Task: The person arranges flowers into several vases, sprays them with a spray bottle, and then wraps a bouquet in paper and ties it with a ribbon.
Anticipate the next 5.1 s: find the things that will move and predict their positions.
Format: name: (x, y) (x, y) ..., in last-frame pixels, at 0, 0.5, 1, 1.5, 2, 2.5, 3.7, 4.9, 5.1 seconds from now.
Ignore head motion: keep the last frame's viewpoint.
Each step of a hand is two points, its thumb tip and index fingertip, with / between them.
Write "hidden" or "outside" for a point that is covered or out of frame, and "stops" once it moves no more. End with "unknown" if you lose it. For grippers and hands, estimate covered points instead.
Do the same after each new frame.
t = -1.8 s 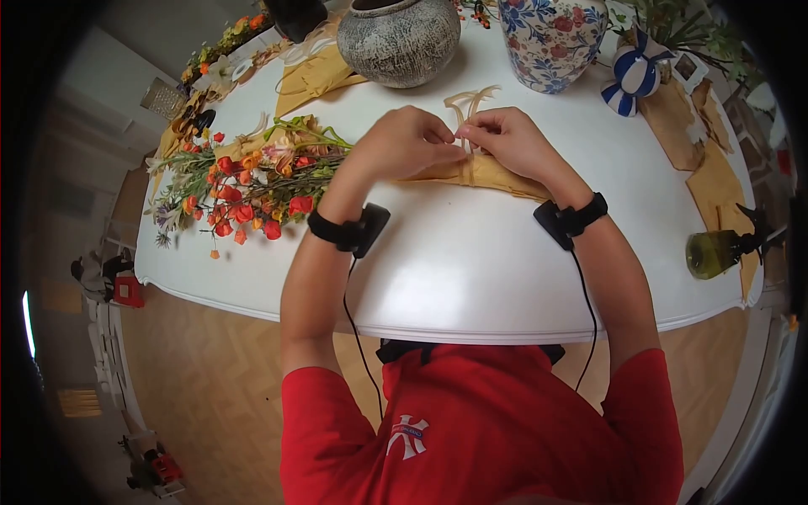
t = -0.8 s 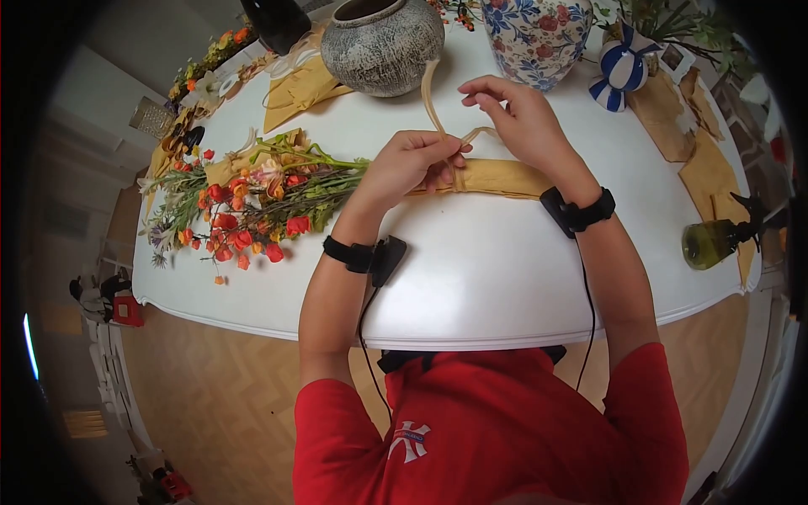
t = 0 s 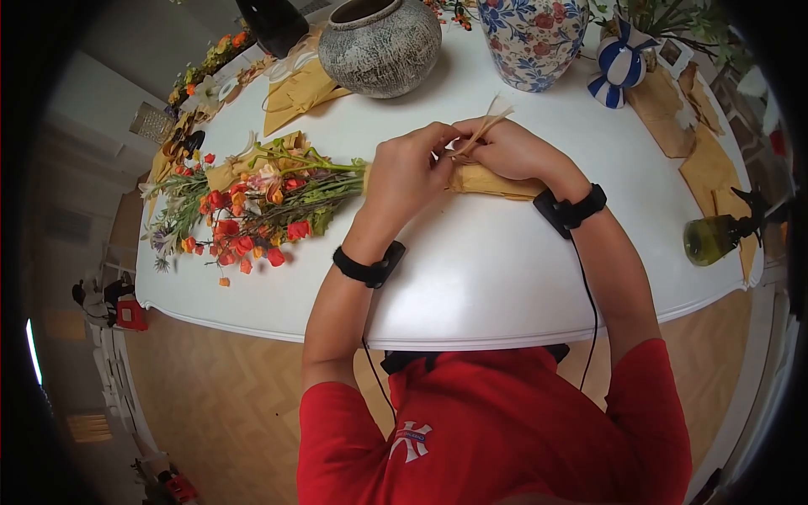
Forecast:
beige ribbon: (460, 153) (462, 152) (459, 149) (462, 157) (455, 157) (458, 150) (448, 139) (459, 158) (456, 151)
left hand: (453, 151)/(453, 138) (452, 156)/(453, 147) (462, 163)/(456, 156) (456, 193)/(454, 187) (454, 142)/(457, 153) (466, 150)/(464, 161) (459, 141)/(443, 140) (462, 140)/(457, 165) (461, 158)/(450, 164)
right hand: (460, 153)/(447, 147) (458, 144)/(453, 143) (454, 120)/(440, 113) (478, 120)/(468, 114) (488, 109)/(481, 104) (453, 114)/(435, 92) (463, 152)/(460, 153) (462, 142)/(463, 148) (464, 141)/(465, 148)

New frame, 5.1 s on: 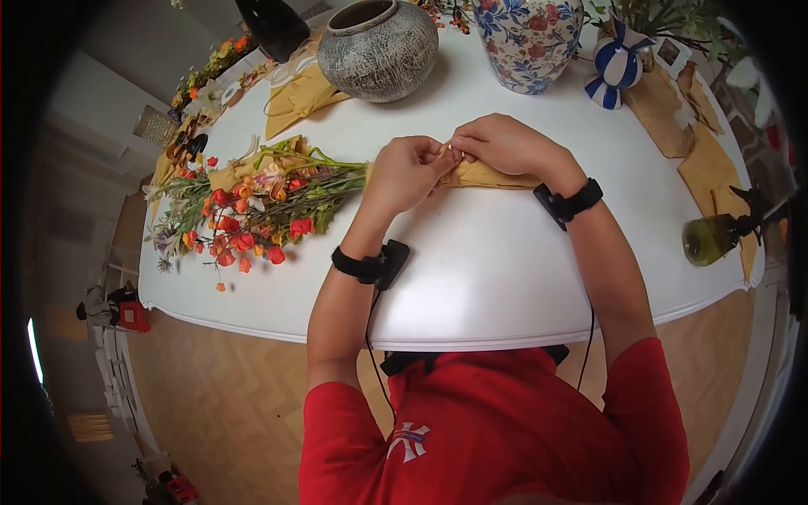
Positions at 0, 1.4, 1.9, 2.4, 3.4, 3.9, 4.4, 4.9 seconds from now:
orange-red flower bouquet wrapped in yellow paper: (337, 184) (283, 192) (183, 213) (194, 207) (202, 199) (202, 196) (198, 208) (198, 208)
beige ribbon: (452, 154) (424, 178) (244, 181) stops
left hand: (457, 161)/(447, 166) (367, 174)/(383, 162) (218, 195)/(230, 178) (219, 197)/(231, 183) (222, 195)/(235, 183) (225, 194)/(234, 173) (248, 183)/(242, 145) (321, 91)/(311, 86)
right hand: (460, 144)/(461, 151) (464, 151)/(463, 129) (454, 149)/(446, 123) (463, 144)/(459, 123) (470, 151)/(467, 132) (467, 144)/(463, 127) (468, 142)/(463, 125) (470, 137)/(464, 120)

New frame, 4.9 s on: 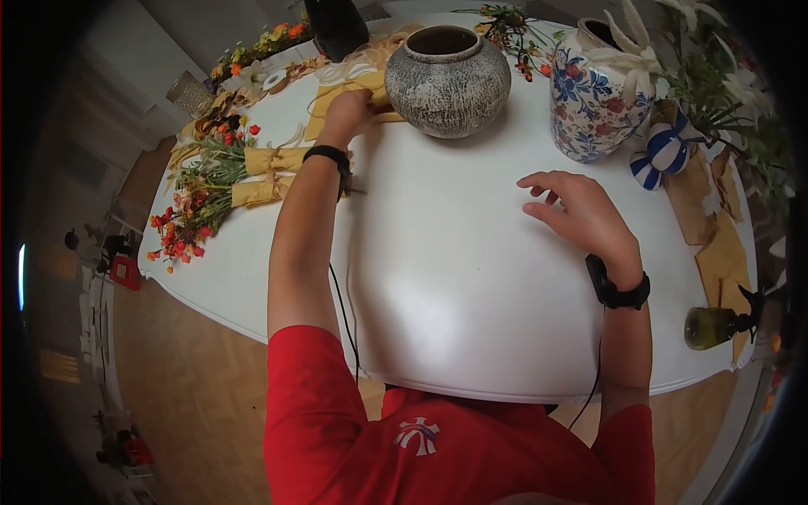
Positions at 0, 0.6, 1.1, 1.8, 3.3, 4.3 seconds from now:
yellow wrapping paper sheet: (366, 95) (303, 42) (496, 215) (534, 291) (522, 287) (525, 280)
left hand: (376, 107)/(366, 98) (250, 70)/(260, 65) (414, 175)/(410, 174) (532, 222)/(523, 201) unknown
right hand: (531, 208)/(527, 187) (518, 202)/(513, 166) (568, 221)/(628, 136) (598, 216)/(613, 181) (499, 396)/(495, 378) (663, 247)/(695, 213)

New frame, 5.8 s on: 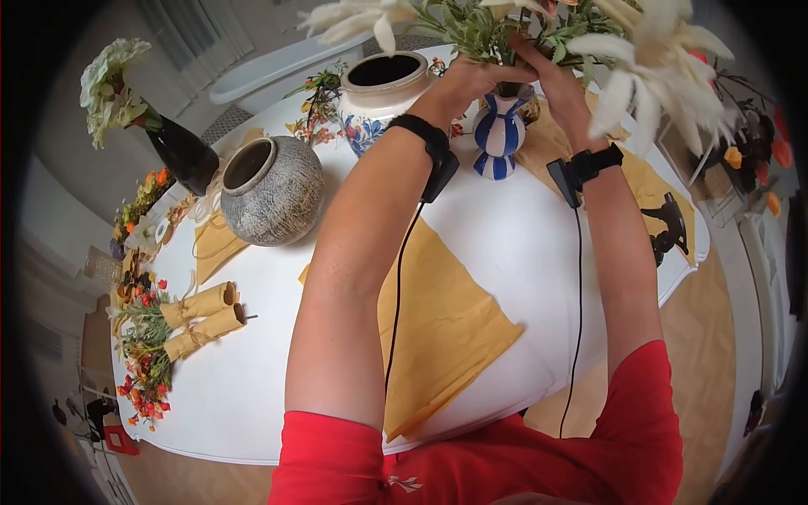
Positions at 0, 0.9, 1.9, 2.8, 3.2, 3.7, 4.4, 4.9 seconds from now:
yellow wrapping paper sheet: (427, 322) (427, 322) (427, 322) (427, 322) (427, 322) (402, 327) (413, 332) (414, 345)
bouquet of white lilies and mixed flowers: (511, 32) (516, 22) outside (331, 133) (89, 413) (188, 349) (226, 339) (236, 333)
left hand: (533, 82)/(530, 62) (532, 76)/(530, 53) (525, 4)/(523, 10) unknown
right hand: (527, 53)/(515, 41) (509, 44)/(498, 34) (502, 103)/(519, 61) (482, 131)/(522, 12) (367, 440)/(319, 417) (410, 422)/(389, 420) (377, 264)/(367, 244) (351, 293)/(354, 284)

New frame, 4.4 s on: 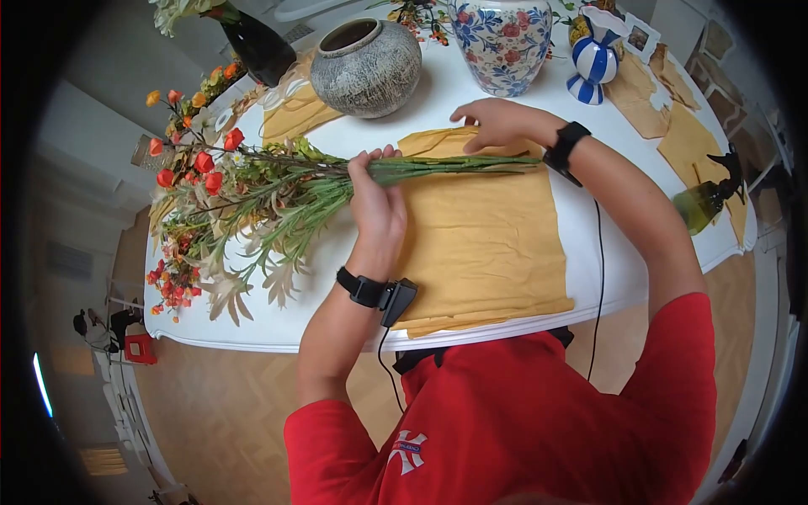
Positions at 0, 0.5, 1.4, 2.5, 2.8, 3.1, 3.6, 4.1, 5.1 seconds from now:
yellow wrapping paper sheet: (480, 234) (482, 242) (496, 247) (508, 240) (511, 237) (513, 239) (509, 224) (505, 230) (500, 220)
bouquet of white lilies and mixed flowers: (297, 187) (307, 186) (317, 191) (323, 194) (324, 191) (328, 194) (316, 190) (328, 201) (310, 188)
left hand: (361, 155)/(372, 155) (365, 154)/(375, 154) (392, 156)/(382, 150) (414, 176)/(419, 132) (408, 161)/(420, 128) (429, 173)/(431, 132) (439, 175)/(433, 152) (432, 172)/(436, 159) (438, 184)/(438, 163)
right hand: (469, 141)/(459, 124) (445, 157)/(443, 156) (447, 184)/(432, 168) (466, 170)/(451, 147) (474, 168)/(463, 151) (474, 168)/(459, 150) (478, 149)/(456, 132) (478, 184)/(461, 160) (489, 196)/(471, 161)

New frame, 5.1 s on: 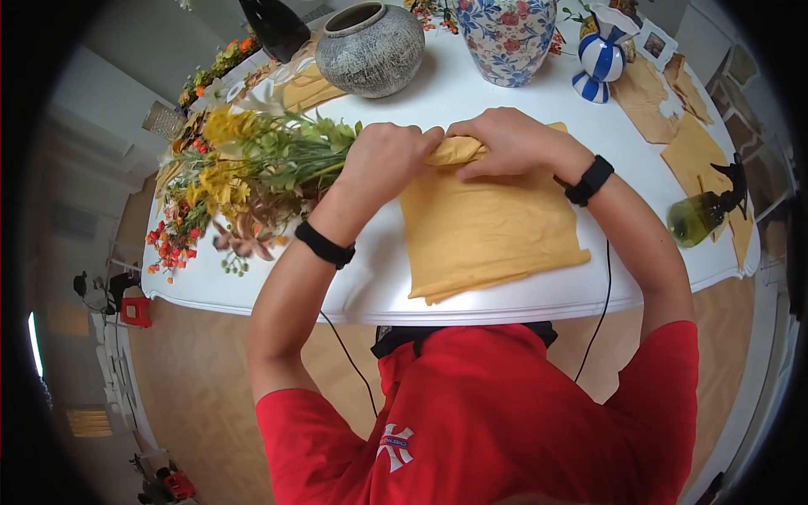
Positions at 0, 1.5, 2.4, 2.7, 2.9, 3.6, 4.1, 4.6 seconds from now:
yellow wrapping paper sheet: (490, 208) (481, 212) (474, 204) (467, 192) (471, 190) (465, 174) (475, 170) (467, 168)
bouquet of white lilies and mixed flowers: (297, 158) (304, 188) (318, 196) (306, 184) (306, 175) (306, 176) (307, 197) (311, 194)
left hand: (421, 163)/(423, 143) (421, 172)/(421, 155) (413, 184)/(426, 165) (428, 196)/(424, 152) (421, 185)/(424, 162) (427, 182)/(420, 149) (417, 177)/(432, 154) (434, 191)/(437, 159)
right hand: (471, 179)/(457, 143) (460, 185)/(455, 161) (465, 200)/(459, 180) (465, 167)/(449, 151) (471, 162)/(454, 146) (469, 165)/(455, 149) (484, 194)/(478, 168) (484, 167)/(471, 152)

